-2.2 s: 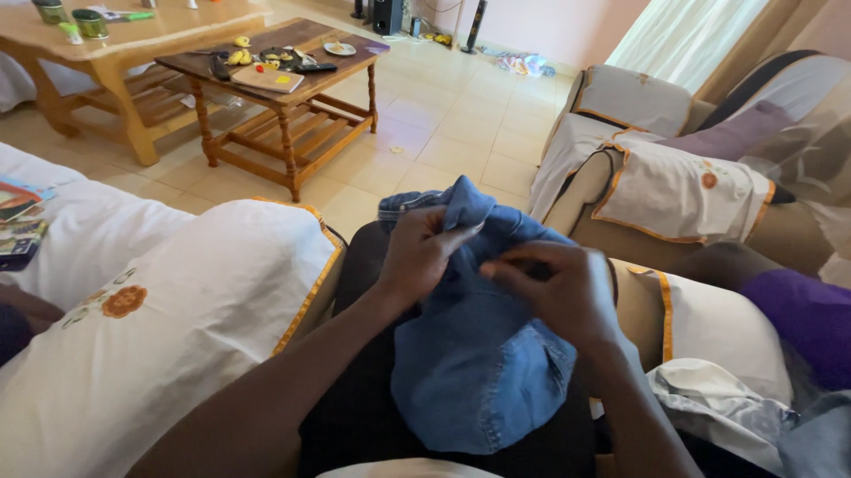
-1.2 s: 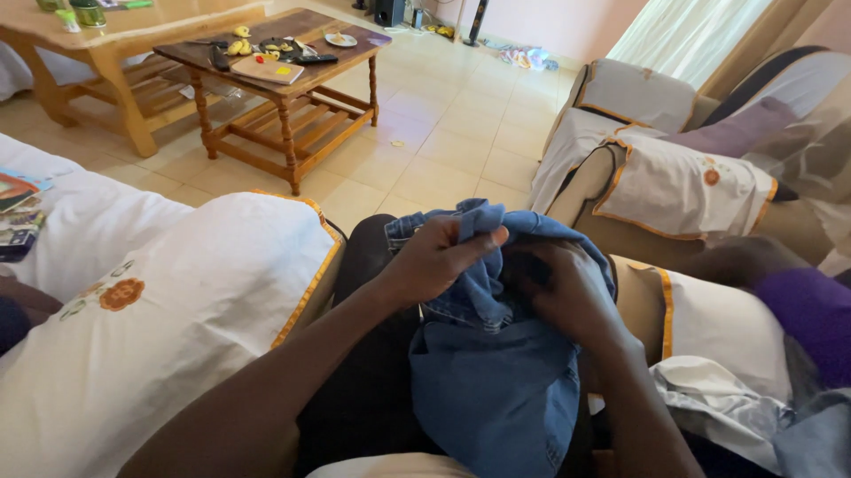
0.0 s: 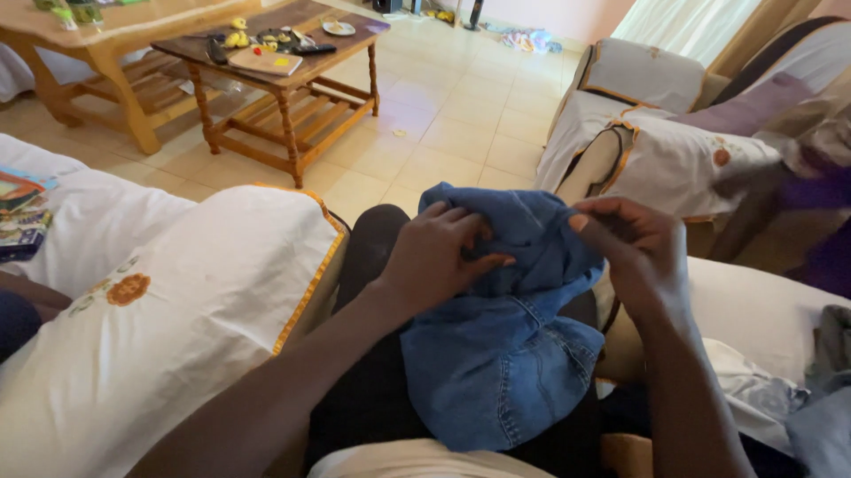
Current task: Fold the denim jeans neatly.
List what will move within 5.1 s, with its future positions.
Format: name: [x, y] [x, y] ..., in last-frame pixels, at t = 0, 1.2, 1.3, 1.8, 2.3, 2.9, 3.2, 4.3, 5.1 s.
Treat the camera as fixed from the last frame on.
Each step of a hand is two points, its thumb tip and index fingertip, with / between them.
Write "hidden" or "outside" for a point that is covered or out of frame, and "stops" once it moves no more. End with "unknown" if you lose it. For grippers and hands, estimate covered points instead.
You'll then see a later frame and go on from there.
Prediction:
left hand: [512, 262]/[483, 237] [493, 213]/[463, 233] [502, 232]/[470, 244] [518, 258]/[468, 267] [508, 249]/[461, 255] [519, 242]/[481, 248] [478, 196]/[463, 225] [520, 231]/[481, 274] [508, 304]/[499, 232]
right hand: [575, 217]/[577, 208] [551, 217]/[536, 224] [534, 218]/[528, 222] [525, 225]/[528, 248] [576, 203]/[567, 226] [523, 227]/[535, 231] [519, 247]/[521, 238] [512, 261]/[508, 251] [621, 204]/[616, 207]

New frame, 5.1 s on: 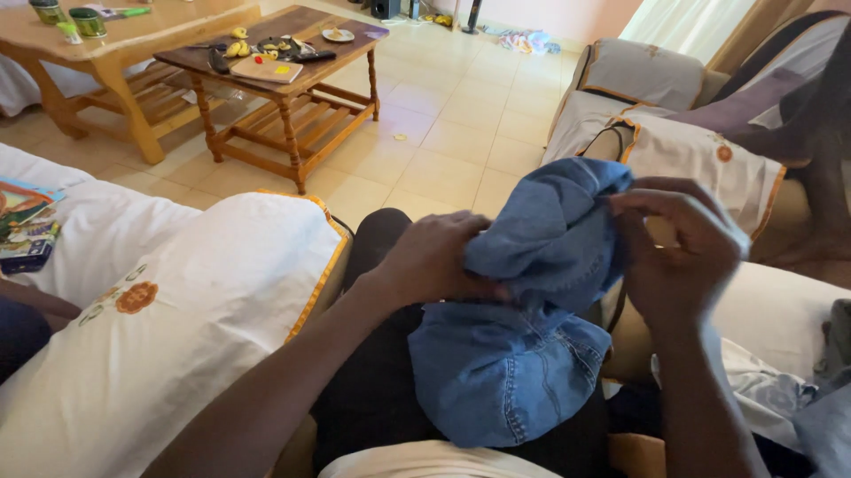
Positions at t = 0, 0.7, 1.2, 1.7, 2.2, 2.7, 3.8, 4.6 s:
blue denim jeans: [519, 308] [504, 301] [494, 304] [491, 294] [489, 303] [499, 299] [509, 310] [492, 292]
left hand: [508, 300]/[499, 230] [517, 237]/[526, 191] [505, 218]/[501, 199] [475, 203]/[475, 201] [496, 225]/[497, 203] [501, 217]/[507, 192] [541, 281]/[499, 289] [467, 179]/[464, 211]
right hand: [618, 198]/[613, 202] [580, 217]/[604, 226] [518, 247]/[522, 231] [540, 273]/[533, 251] [509, 262]/[515, 247] [545, 236]/[549, 229] [588, 204]/[596, 197] [520, 243]/[528, 226]

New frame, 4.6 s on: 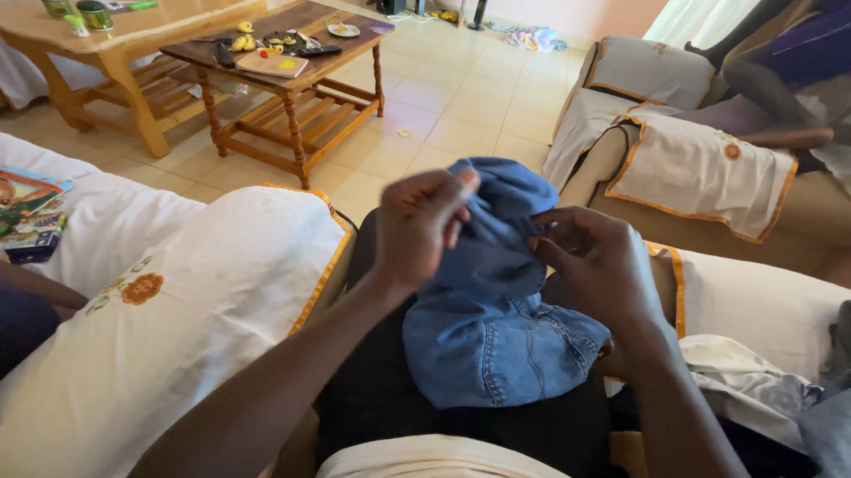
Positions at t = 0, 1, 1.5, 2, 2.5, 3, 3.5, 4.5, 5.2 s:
blue denim jeans: [495, 292] [499, 288] [500, 294] [498, 297] [495, 311] [504, 299] [501, 323] [490, 314] [497, 289]
left hand: [471, 178]/[468, 210] [471, 191]/[462, 194] [478, 190]/[476, 192] [492, 193]/[493, 193] [522, 214]/[525, 204] [485, 259]/[482, 228] [560, 290]/[581, 206] [512, 219]/[510, 208] [484, 185]/[481, 199]
right hand: [523, 243]/[532, 226] [586, 221]/[589, 207] [557, 233]/[553, 224] [571, 237]/[545, 239] [515, 264]/[525, 256] [560, 230]/[577, 242] [558, 243]/[574, 253] [517, 254]/[513, 226] [584, 222]/[579, 213]

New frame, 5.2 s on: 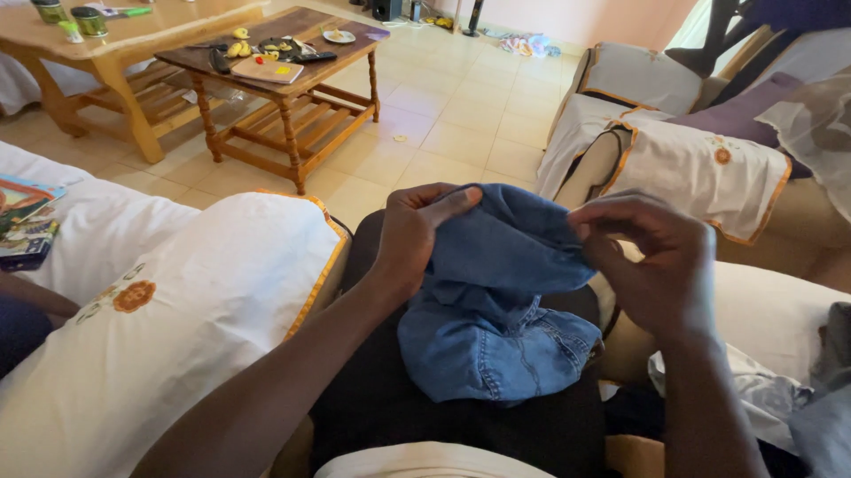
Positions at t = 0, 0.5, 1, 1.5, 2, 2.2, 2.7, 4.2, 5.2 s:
blue denim jeans: [495, 295] [496, 297] [495, 299] [495, 313] [490, 302] [494, 309] [484, 316] [511, 299] [500, 297]
left hand: [481, 193]/[478, 207] [482, 196]/[480, 205] [458, 192]/[478, 191] [495, 267]/[502, 239] [492, 223]/[483, 223] [499, 233]/[489, 231] [493, 229]/[496, 225] [497, 284]/[497, 193] [472, 197]/[447, 206]
right hand: [580, 228]/[575, 220] [553, 245]/[550, 223] [554, 243]/[540, 229] [544, 252]/[536, 240] [575, 237]/[571, 239] [572, 233]/[556, 240] [504, 249]/[511, 241] [612, 226]/[619, 221] [614, 219]/[621, 197]

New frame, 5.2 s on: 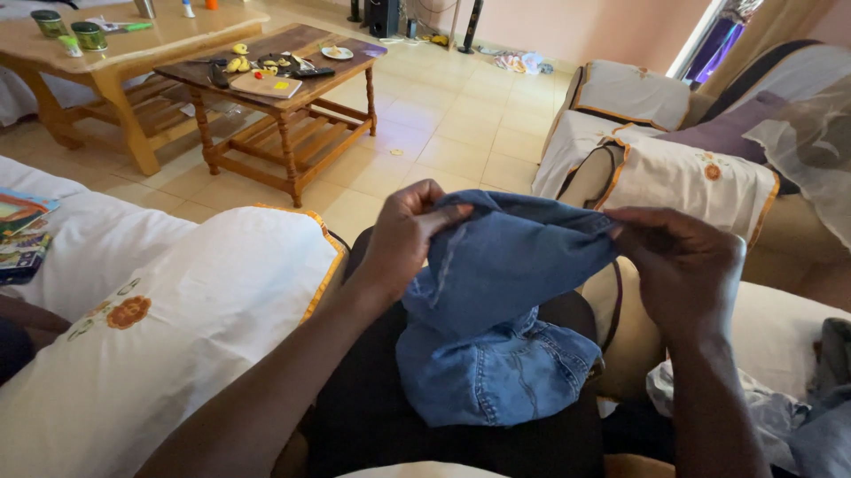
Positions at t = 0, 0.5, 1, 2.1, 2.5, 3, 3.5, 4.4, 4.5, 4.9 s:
blue denim jeans: [497, 308] [491, 314] [499, 337] [497, 315] [492, 305] [492, 310] [486, 317] [522, 280] [511, 287] [502, 293]
left hand: [470, 210]/[445, 219] [484, 215]/[470, 230] [527, 284]/[520, 260] [496, 234]/[493, 233] [479, 208]/[472, 200] [498, 234]/[502, 225] [492, 226]/[492, 218] [481, 270]/[482, 232] [478, 290]/[466, 254] [495, 275]/[485, 204]
right hand: [608, 232]/[615, 210] [534, 292]/[527, 240] [543, 262]/[549, 254] [598, 209]/[577, 187] [558, 273]/[552, 260] [602, 230]/[586, 205] [524, 268]/[524, 258] [683, 205]/[702, 192] [619, 213]/[625, 206] [578, 238]/[574, 227]

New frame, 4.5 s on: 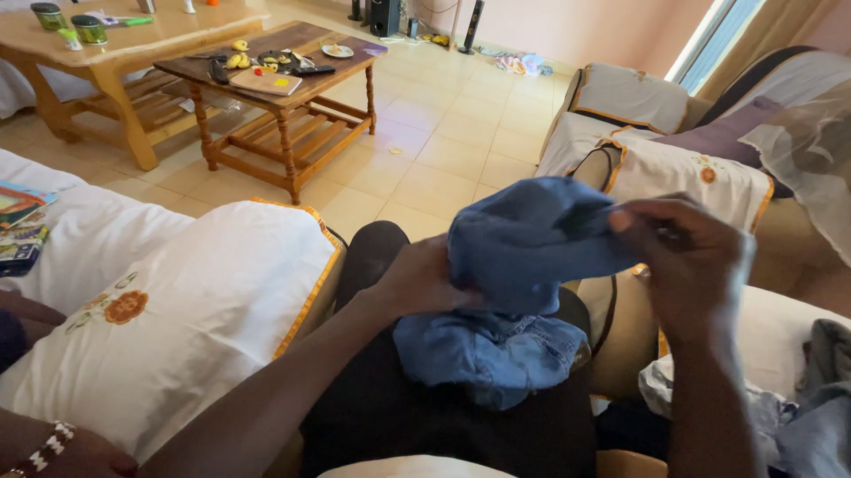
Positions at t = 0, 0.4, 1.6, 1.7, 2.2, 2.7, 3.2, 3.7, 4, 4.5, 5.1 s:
blue denim jeans: [512, 289] [504, 296] [514, 294] [514, 293] [505, 314] [500, 305] [484, 317] [494, 325] [498, 328] [500, 312] [488, 316]
left hand: [479, 292]/[468, 256] [497, 278]/[488, 207] [496, 276]/[479, 261] [496, 274]/[478, 263] [506, 229]/[453, 267] [488, 207]/[443, 249] [485, 210]/[439, 249] [520, 277]/[499, 241] [512, 311]/[482, 277] [511, 254]/[474, 274] [501, 230]/[493, 265]
right hand: [621, 217]/[628, 210] [581, 241]/[576, 230] [624, 220]/[637, 206] [646, 210]/[662, 198] [559, 254]/[568, 243] [607, 232]/[599, 227] [543, 299]/[525, 273] [557, 269]/[547, 253] [553, 262]/[550, 248] [591, 238]/[599, 223] [523, 270]/[520, 244]

